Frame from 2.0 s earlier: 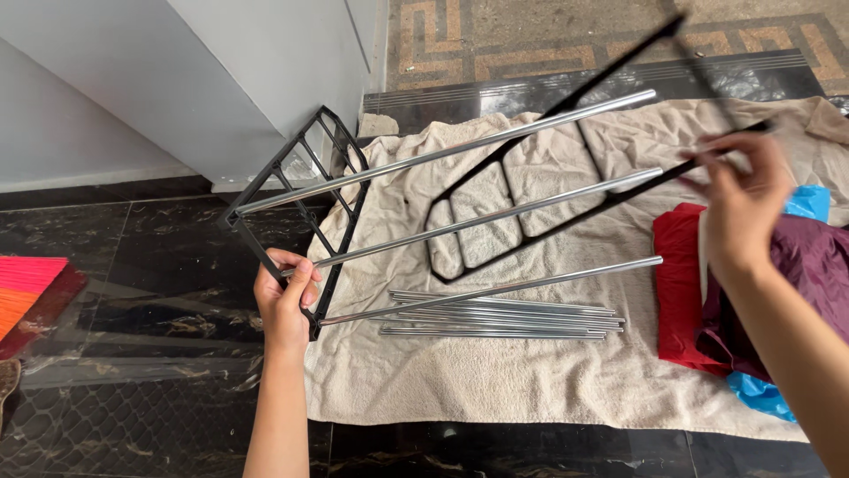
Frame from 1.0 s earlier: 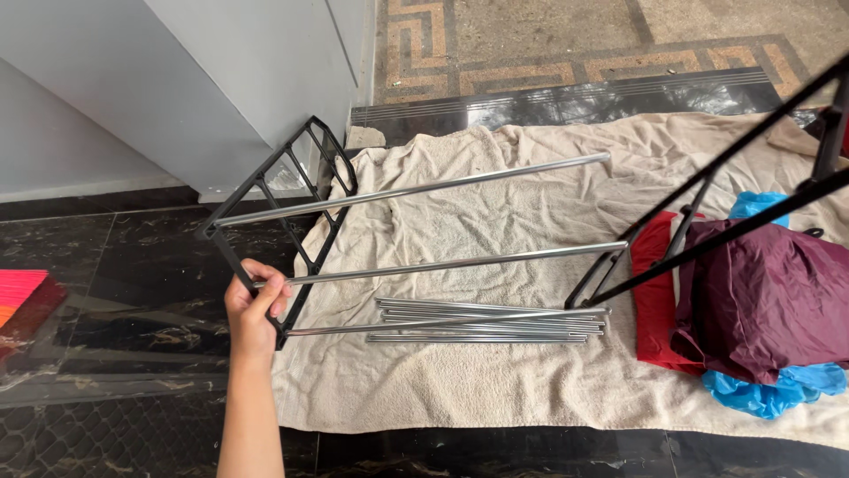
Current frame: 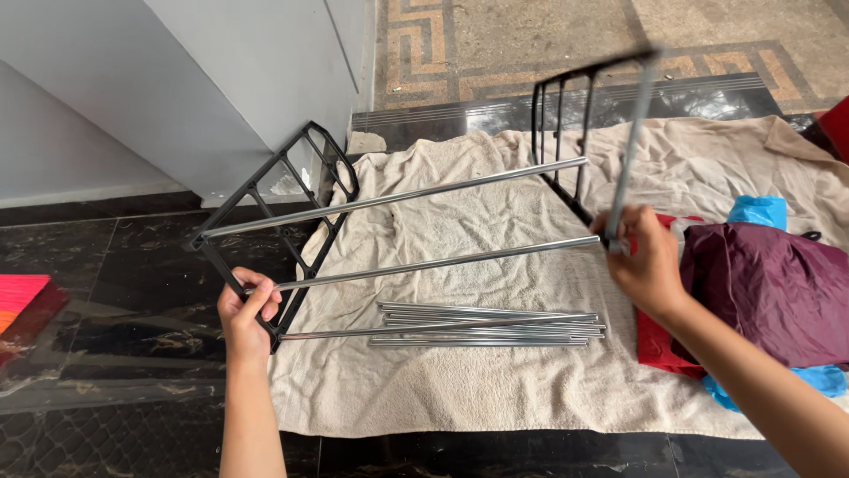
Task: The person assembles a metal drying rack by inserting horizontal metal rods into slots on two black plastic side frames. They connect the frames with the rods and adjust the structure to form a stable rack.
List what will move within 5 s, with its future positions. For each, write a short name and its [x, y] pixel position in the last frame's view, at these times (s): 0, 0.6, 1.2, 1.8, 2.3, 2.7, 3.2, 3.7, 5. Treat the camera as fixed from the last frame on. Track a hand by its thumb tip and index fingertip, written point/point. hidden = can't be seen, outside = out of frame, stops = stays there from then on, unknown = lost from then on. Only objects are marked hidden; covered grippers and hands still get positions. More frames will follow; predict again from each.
black plastic side frame: [279, 228] [284, 224] [292, 217] [307, 251] [333, 247] [329, 227] [344, 228] [350, 217] [347, 224]
black plastic side frame: [589, 146] [609, 194] [578, 207] [572, 209] [576, 205] [616, 191] [598, 201] [586, 190] [587, 187]
silver metal rod: [395, 197] [405, 194] [426, 205] [424, 286] [444, 302] [453, 287] [475, 287] [477, 282] [468, 279]
silver metal rod: [431, 263] [436, 258] [425, 269] [454, 303] [438, 319] [471, 316] [483, 314] [484, 308] [484, 317]
silver metal rod: [438, 327] [444, 323] [444, 328] [468, 348] [491, 346] [499, 336] hidden hidden hidden
left hand: [266, 280]/[260, 284] [278, 275]/[270, 279] [297, 272]/[286, 264] [470, 268]/[461, 231] [529, 272]/[571, 249] [561, 259]/[606, 235] [576, 256]/[617, 228] [586, 255]/[621, 227] [580, 245]/[624, 216]
right hand: [611, 243]/[619, 225] [624, 288]/[598, 267] [588, 253]/[571, 249] [564, 269]/[551, 265] [579, 268]/[579, 249] [659, 222]/[654, 223] [662, 260]/[628, 228] [644, 263]/[617, 224] [620, 247]/[628, 224]

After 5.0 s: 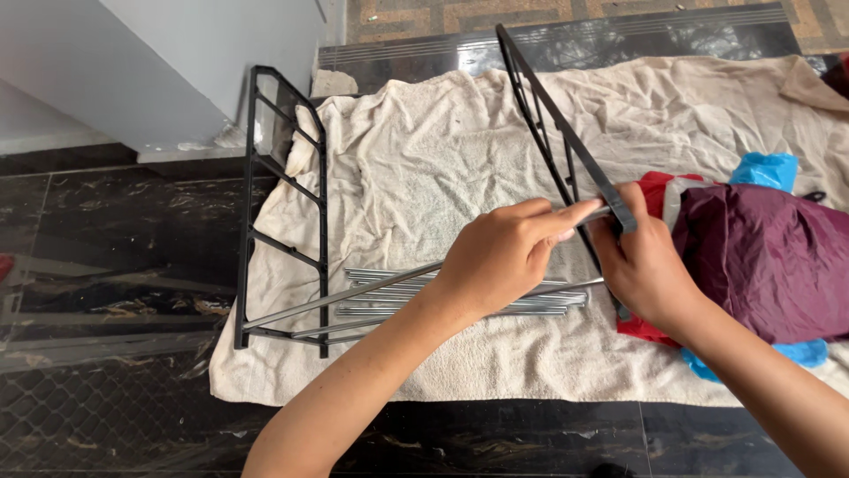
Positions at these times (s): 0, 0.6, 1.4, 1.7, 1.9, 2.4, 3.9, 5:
black plastic side frame: [285, 210] [286, 198] [283, 190] [282, 188] [281, 188] [279, 188] [259, 199] [262, 175]
black plastic side frame: [564, 159] [574, 152] [582, 151] [580, 152] [580, 152] [579, 152] [553, 133] [572, 123]
silver metal rod: [427, 268] [432, 235] [429, 223] [426, 225] [423, 225] [421, 226] [382, 197] [395, 136]
silver metal rod: [444, 309] [457, 288] [457, 277] [455, 276] [453, 276] [451, 276] [424, 257] [434, 213]
silver metal rod: hidden [454, 304] [458, 291] [458, 290] [458, 290] [456, 291] [444, 295] [438, 261]
left hand: [551, 229]/[601, 199] [558, 287]/[582, 259] [540, 263]/[591, 249] [541, 264]/[585, 250] [538, 262]/[585, 247] [539, 263]/[586, 245] [510, 229]/[553, 203] [531, 270]/[525, 214]
right hand: [597, 227]/[606, 202] [603, 190]/[598, 181] [608, 184]/[586, 168] [606, 190]/[583, 169] [605, 190]/[582, 171] [603, 191]/[584, 167] [598, 231]/[593, 177] [619, 192]/[610, 164]

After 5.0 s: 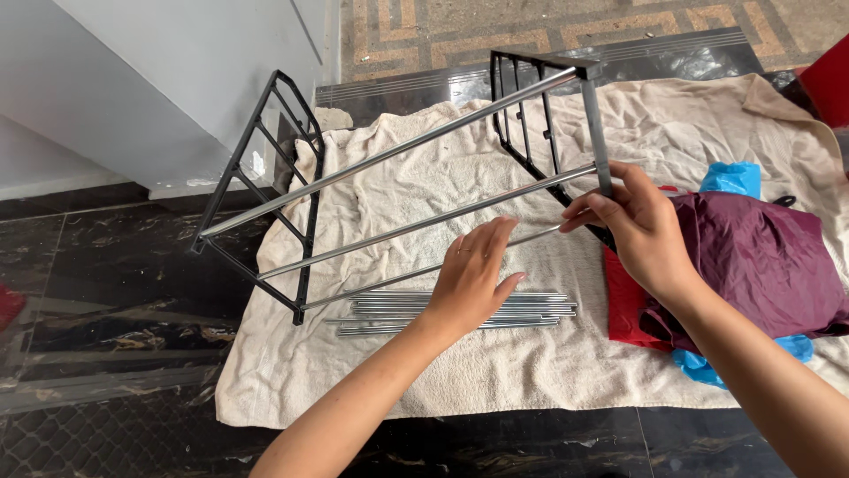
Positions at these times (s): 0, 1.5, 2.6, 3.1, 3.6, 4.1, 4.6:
black plastic side frame: [268, 193] [276, 209] [246, 196] [274, 207] stops
black plastic side frame: [549, 135] [554, 139] [556, 166] [548, 173] [543, 186] [551, 187] [549, 200]
silver metal rod: [389, 154] [387, 168] [369, 166] [386, 184] [375, 211] [383, 220] [382, 239]
silver metal rod: [427, 223] [428, 234] [399, 245] [412, 252] [402, 272] [410, 280] [405, 294]
silver metal rod: [432, 268] [463, 284] [421, 303] [429, 303] [422, 321] [430, 324] [422, 332]
left hand: [522, 274]/[511, 221] [539, 272]/[542, 261] [510, 290]/[521, 288] [530, 282]/[532, 277] [508, 259]/[499, 263] [513, 266]/[508, 274] [498, 283]/[496, 294]
right hand: [596, 196]/[587, 171] [640, 174]/[589, 196] [588, 225]/[577, 245] [579, 236]/[576, 259] [593, 241]/[569, 264] [591, 190]/[543, 246] [584, 222]/[559, 262]

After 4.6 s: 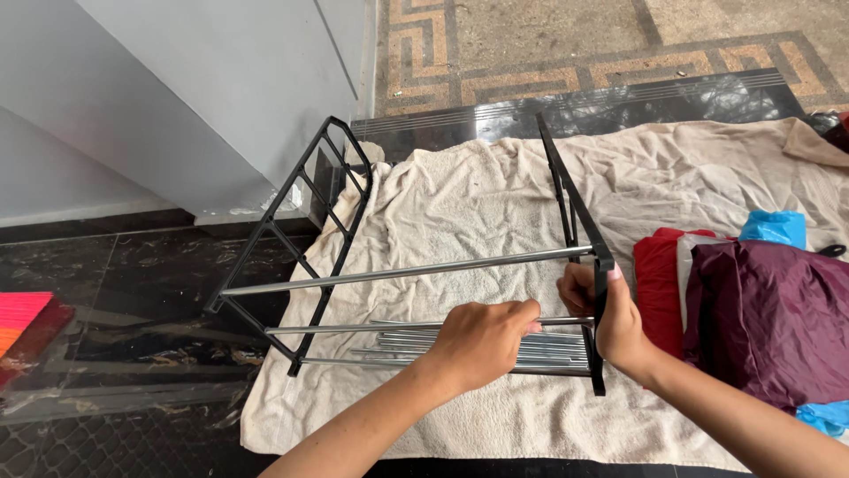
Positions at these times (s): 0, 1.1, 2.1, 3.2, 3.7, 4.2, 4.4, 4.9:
black plastic side frame: [300, 239] [333, 276] [336, 285] [481, 238] [481, 244] [476, 242] [475, 235] [483, 231]
black plastic side frame: [576, 239] [544, 205] [517, 145] [516, 80] [509, 78] [458, 83] [463, 78] [484, 70]
silver metal rod: [406, 271] [422, 351] [366, 322] [426, 278] [426, 278] [423, 286] [421, 277] [424, 271]
silver metal rod: [427, 327] [453, 364] [458, 314] [493, 270] [493, 272] [486, 273] [486, 268] [493, 267]
silver metal rod: [443, 366] [490, 374] [510, 332] [563, 276] [560, 281] [552, 275] [556, 262] [564, 265]
left hand: [521, 320]/[519, 331] [532, 328]/[525, 309] [450, 230]/[456, 218] [414, 219]/[422, 199] [406, 180]/[427, 188] [395, 206]/[415, 208] [401, 197]/[415, 200] [410, 167]/[422, 151]
right hand: [612, 263]/[585, 301] [577, 286]/[560, 310] [621, 245]/[601, 221] [599, 187]/[585, 159] [595, 180]/[576, 159] [579, 154]/[551, 149] [583, 154]/[551, 160] [595, 173]/[594, 178]

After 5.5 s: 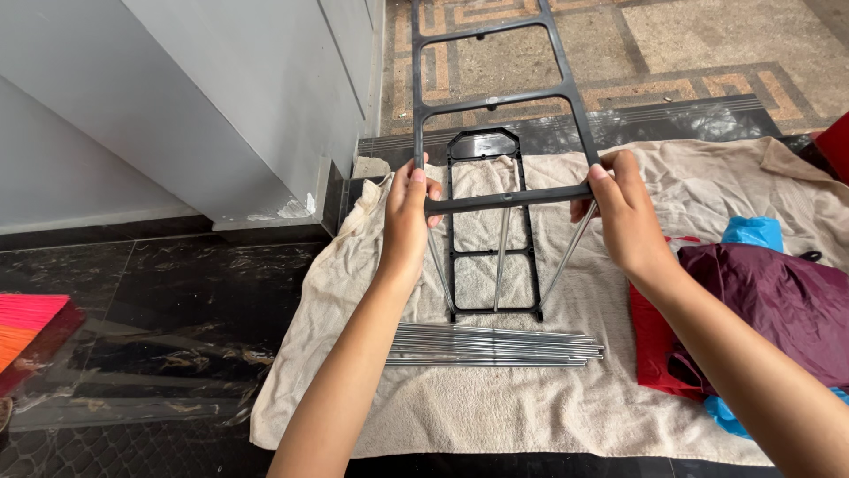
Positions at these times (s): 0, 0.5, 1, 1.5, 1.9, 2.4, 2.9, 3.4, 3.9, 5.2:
black plastic side frame: [491, 226] [486, 222] [483, 217] [491, 217] [489, 218] [482, 216] [480, 222] [479, 223] [481, 224] [465, 232]
silver metal rod: [436, 263] [436, 266] [432, 279] [438, 273] [437, 273] [435, 273] [428, 264] [433, 263] [434, 264] [427, 277]
left hand: [417, 172]/[433, 162] [437, 178]/[458, 120] [492, 159]/[485, 164] [494, 164]/[485, 173] [498, 166]/[492, 170] [402, 10]/[456, 64] [429, 103]/[432, 166] [439, 110]/[440, 166] [413, 98]/[425, 151] [431, 234]/[422, 183]
right hand: [598, 167]/[590, 175] [548, 131]/[548, 104] [583, 69]/[571, 99] [597, 81]/[618, 152] [587, 58]/[598, 134] [578, 69]/[593, 139] [582, 78]/[598, 147] [578, 84]/[600, 146] [476, 118]/[508, 175] [523, 281]/[519, 281]

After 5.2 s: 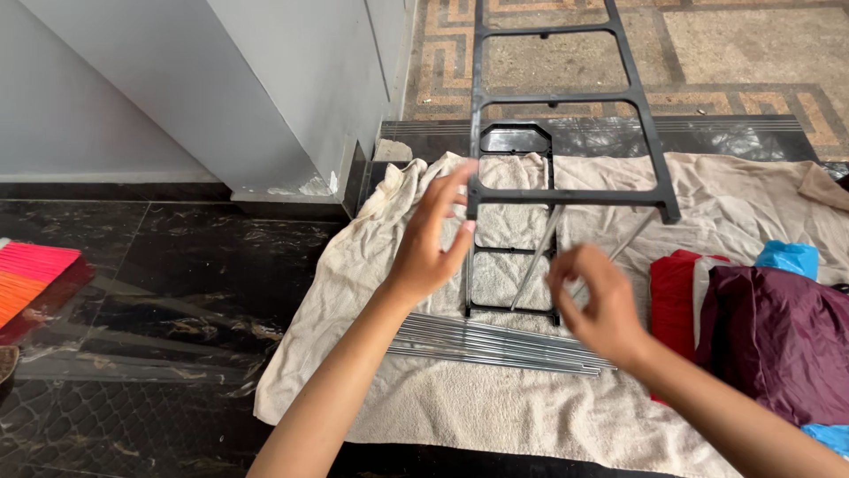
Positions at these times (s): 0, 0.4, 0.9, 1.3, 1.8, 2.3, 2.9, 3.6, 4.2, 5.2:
black plastic side frame: [512, 223] [517, 222] [621, 229] [652, 240] [635, 235] [629, 228] [645, 210] [660, 220] [673, 210] [661, 182]
black plastic side frame: [552, 77] [543, 75] [473, 79] [406, 202] [394, 234] [395, 222] [414, 200] [429, 186] [419, 229] [428, 206]
silver metal rod: [468, 266] [465, 257] [480, 277] [505, 357] [502, 369] [510, 363] [528, 353] [551, 341] [582, 344] [591, 324]
silver metal rod: [536, 258] [530, 253] [528, 250] [544, 327] [539, 345] [545, 346] [554, 333] [585, 314] [601, 312] [598, 303]
silver metal rod: [613, 256] [602, 255] [605, 225] [576, 289] [567, 330] [572, 336] [586, 322] [614, 278] [610, 270] [597, 266]
left hand: [476, 222]/[475, 169] [458, 209]/[471, 174] [403, 219]/[392, 189] [325, 259]/[323, 218] [404, 277]/[419, 281] [399, 284]/[420, 290] [415, 270]/[433, 267] [440, 292]/[454, 289] [432, 266]/[458, 285] [436, 257]/[465, 265]
right hand: [564, 279]/[560, 279] [616, 276]/[644, 239] [588, 228]/[585, 233] [531, 290]/[533, 277] [476, 339]/[476, 320] [458, 342]/[474, 337] [467, 325]/[482, 331] [487, 330]/[487, 297] [478, 330]/[492, 322] [485, 319]/[499, 313]

